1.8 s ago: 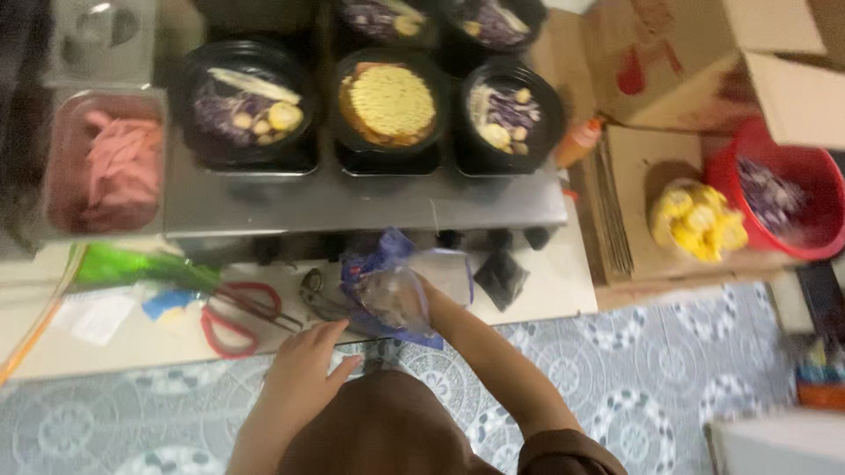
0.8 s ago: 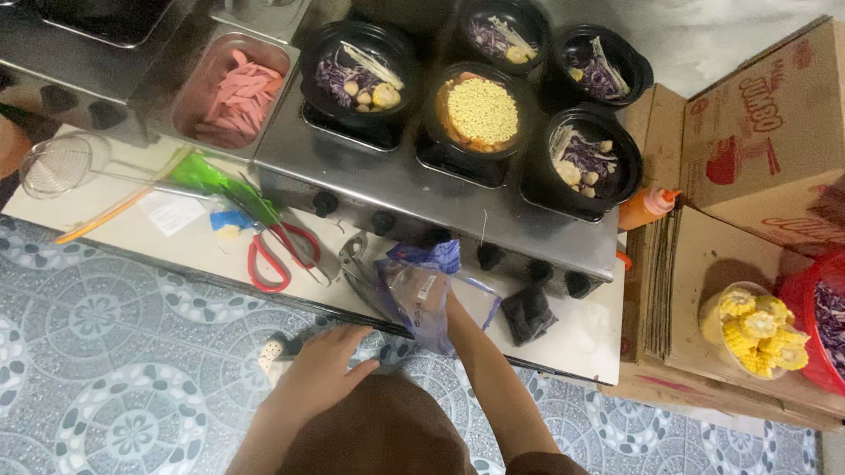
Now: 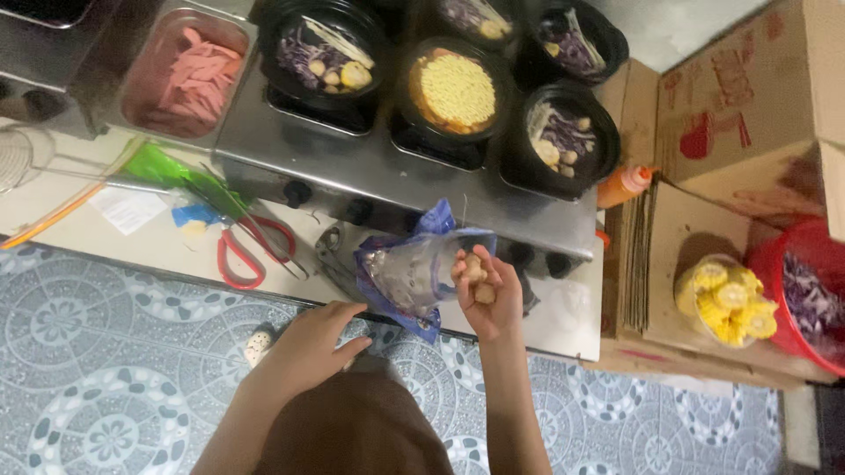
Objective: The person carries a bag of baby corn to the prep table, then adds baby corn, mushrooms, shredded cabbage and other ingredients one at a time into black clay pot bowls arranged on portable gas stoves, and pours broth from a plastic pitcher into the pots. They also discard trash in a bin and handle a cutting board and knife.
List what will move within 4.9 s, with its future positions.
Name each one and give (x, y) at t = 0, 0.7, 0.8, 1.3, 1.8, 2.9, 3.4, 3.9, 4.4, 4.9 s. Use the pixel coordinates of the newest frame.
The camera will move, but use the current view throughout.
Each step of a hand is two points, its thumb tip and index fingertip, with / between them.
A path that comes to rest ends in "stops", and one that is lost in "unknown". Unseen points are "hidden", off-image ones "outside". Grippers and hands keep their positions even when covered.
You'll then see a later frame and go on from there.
blue and clear plastic bag: (412, 270) (412, 270) hidden hidden hidden (419, 295) (411, 317) (416, 309) (425, 289) (425, 289)
handful of fish balls: (479, 277) (237, 105) (197, 45) outside outside stops
handful of fish balls: hidden hidden hidden hidden hidden hidden hidden hidden (481, 325) (326, 309)
left hand: (364, 343)/(361, 306) (122, 90)/(117, 62) (75, 34)/(70, 11) (27, 25)/outside (76, 54)/(76, 30) (338, 388)/(355, 351) (330, 375)/(343, 335) (332, 373)/(343, 336) (339, 384)/(354, 349) (270, 347)/(283, 307)
right hand: (493, 258)/(477, 246) (271, 100)/(255, 93) (232, 44)/(216, 39) outside outside (421, 308)/(418, 296) (385, 299)/(389, 295) (386, 294)/(377, 280) (509, 315)/(495, 300) (432, 286)/(413, 275)

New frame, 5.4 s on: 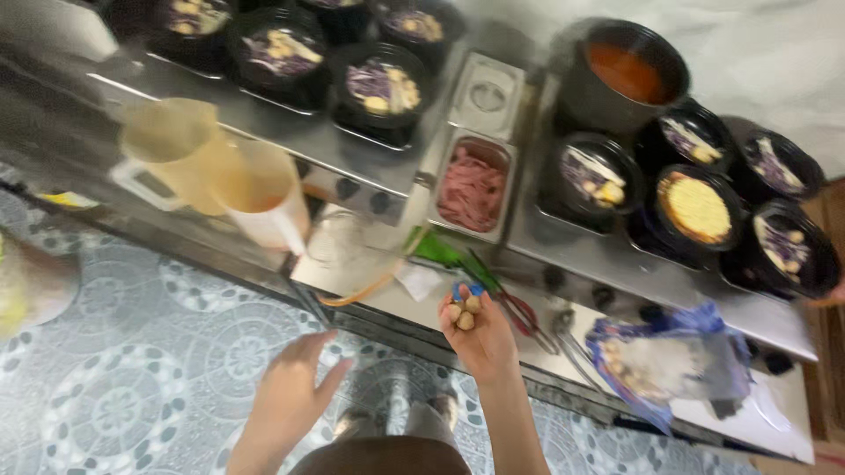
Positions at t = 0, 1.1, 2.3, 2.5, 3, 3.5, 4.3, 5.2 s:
blue and clear plastic bag: (667, 363) (667, 363) (667, 363) (667, 363) (667, 363) (632, 376) (607, 357) (608, 344)
handful of fish balls: (463, 311) (347, 7) outside stops
left hand: (351, 362)/(337, 333) (313, 133)/(298, 101) (366, 384)/(380, 342) (425, 436)/(440, 397) outside/(581, 437) (566, 418)/(561, 376) (547, 370)/(535, 351) (569, 372)/(544, 352)
right hand: (485, 292)/(466, 291) (371, 0)/(361, 4) (488, 391)/(510, 381) outside/(570, 457) outside (641, 376)/(635, 361) (555, 343)/(542, 329) (608, 330)/(588, 327)

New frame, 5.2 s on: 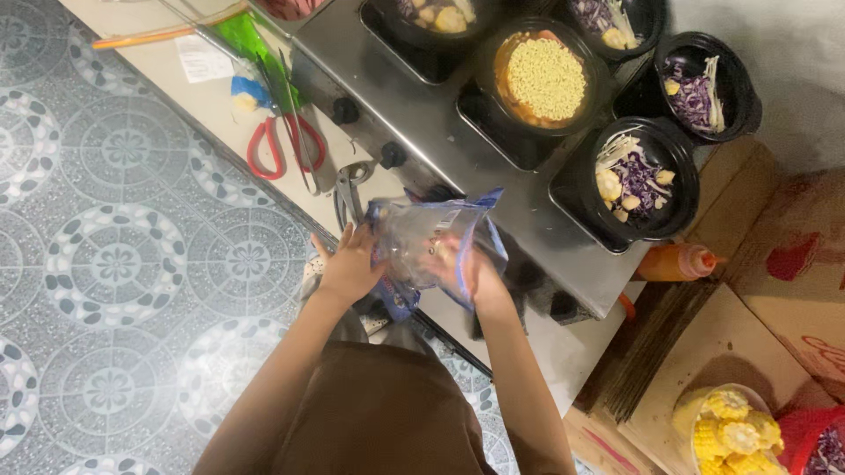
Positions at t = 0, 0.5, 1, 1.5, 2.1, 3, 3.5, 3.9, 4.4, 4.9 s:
blue and clear plastic bag: (433, 251) (425, 250) (425, 245) (430, 271) stops
handful of fish balls: hidden hidden (473, 272) (348, 218) (81, 27) outside outside outside outside hidden
left hand: (385, 265)/(372, 238) (375, 270)/(360, 251) (375, 261)/(364, 245) (298, 234)/(298, 215) (60, 85)/(68, 77) outside outside outside outside outside
right hand: (441, 237)/(429, 231) (376, 226)/(364, 218) (466, 257)/(460, 244) (390, 198)/(371, 203) (180, 47)/(158, 52) outside outside outside outside (125, 53)/(147, 50)

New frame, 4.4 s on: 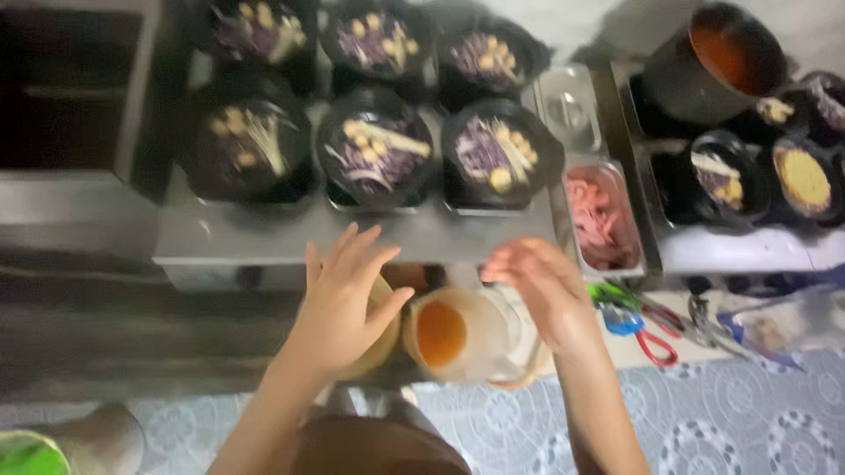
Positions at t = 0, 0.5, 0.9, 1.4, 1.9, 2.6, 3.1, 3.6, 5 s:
green plastic wrapper: (610, 294) (610, 294) (610, 294) (610, 294) (610, 294) (610, 294) (610, 294) (600, 296) (595, 357)
small blue wrapper: (621, 319) (621, 319) (621, 319) (621, 319) (621, 319) (617, 340) (590, 327) (569, 332) (625, 367)
white paper slip: (582, 332) (582, 332) (582, 332) (582, 332) (582, 332) (564, 330) (567, 341) (561, 339) (597, 373)
left hand: (402, 294)/(387, 254) (390, 361)/(383, 365) (443, 396)/(442, 391) outside/(539, 468) (566, 423)/(561, 392) (547, 361)/(539, 321) (550, 357)/(548, 339) (544, 314)/(545, 299) (575, 321)/(573, 315)
right hand: (529, 262)/(509, 251) (488, 358)/(486, 341) (478, 372)/(484, 351) (553, 456)/(554, 437) (585, 354)/(614, 328) (582, 340)/(592, 323) (541, 357)/(559, 319) (545, 350)/(545, 337) (598, 372)/(599, 357)

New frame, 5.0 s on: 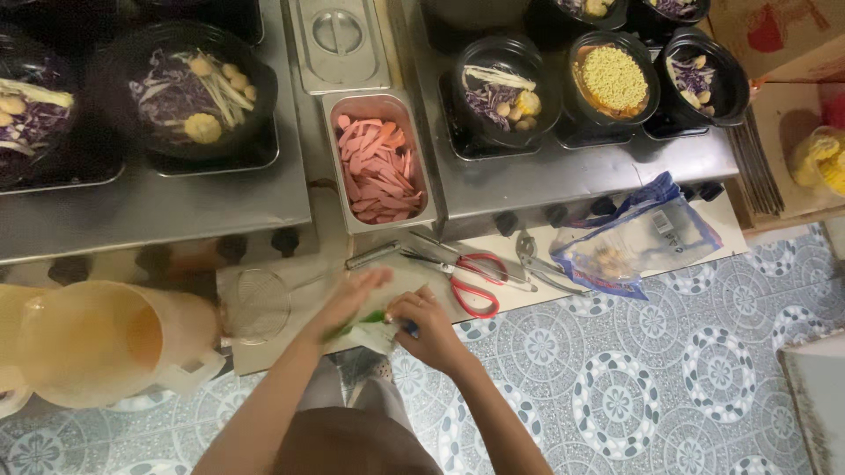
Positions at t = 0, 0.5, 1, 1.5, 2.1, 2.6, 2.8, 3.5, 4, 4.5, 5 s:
green plastic wrapper: (359, 322) (396, 349) (289, 380) outside outside outside outside outside outside stops
small blue wrapper: (408, 326) (401, 319) (271, 339) hidden hidden hidden hidden outside stops
left hand: (382, 279)/(392, 272) (407, 332)/(413, 324) (281, 356)/(289, 342) outside outside outside outside outside outside outside outside
right hand: (401, 334)/(395, 318) (396, 358)/(396, 309) (264, 424)/(269, 354) outside outside outside outside outside outside outside outside/(245, 448)

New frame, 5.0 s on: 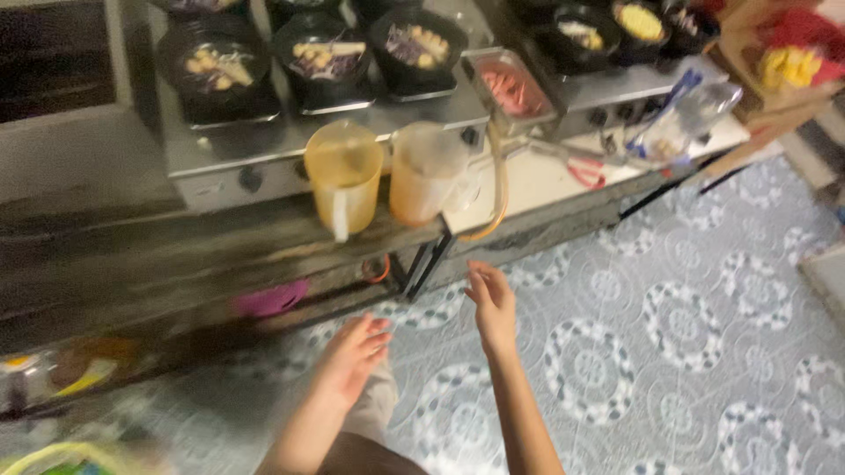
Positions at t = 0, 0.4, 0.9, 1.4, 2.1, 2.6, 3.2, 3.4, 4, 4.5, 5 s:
translucent white plastic pitcher: (425, 173) (418, 177) (397, 193) (331, 388) outside hidden hidden hidden hidden hidden hidden
left hand: (366, 319)/(373, 322) (393, 250)/(409, 253) (400, 279)/(412, 273) (363, 466)/(366, 448) outside outside outside unknown
right hand: (476, 277)/(474, 266) (459, 192)/(459, 193) (435, 201)/(441, 212) (361, 326)/(377, 323) outside unknown

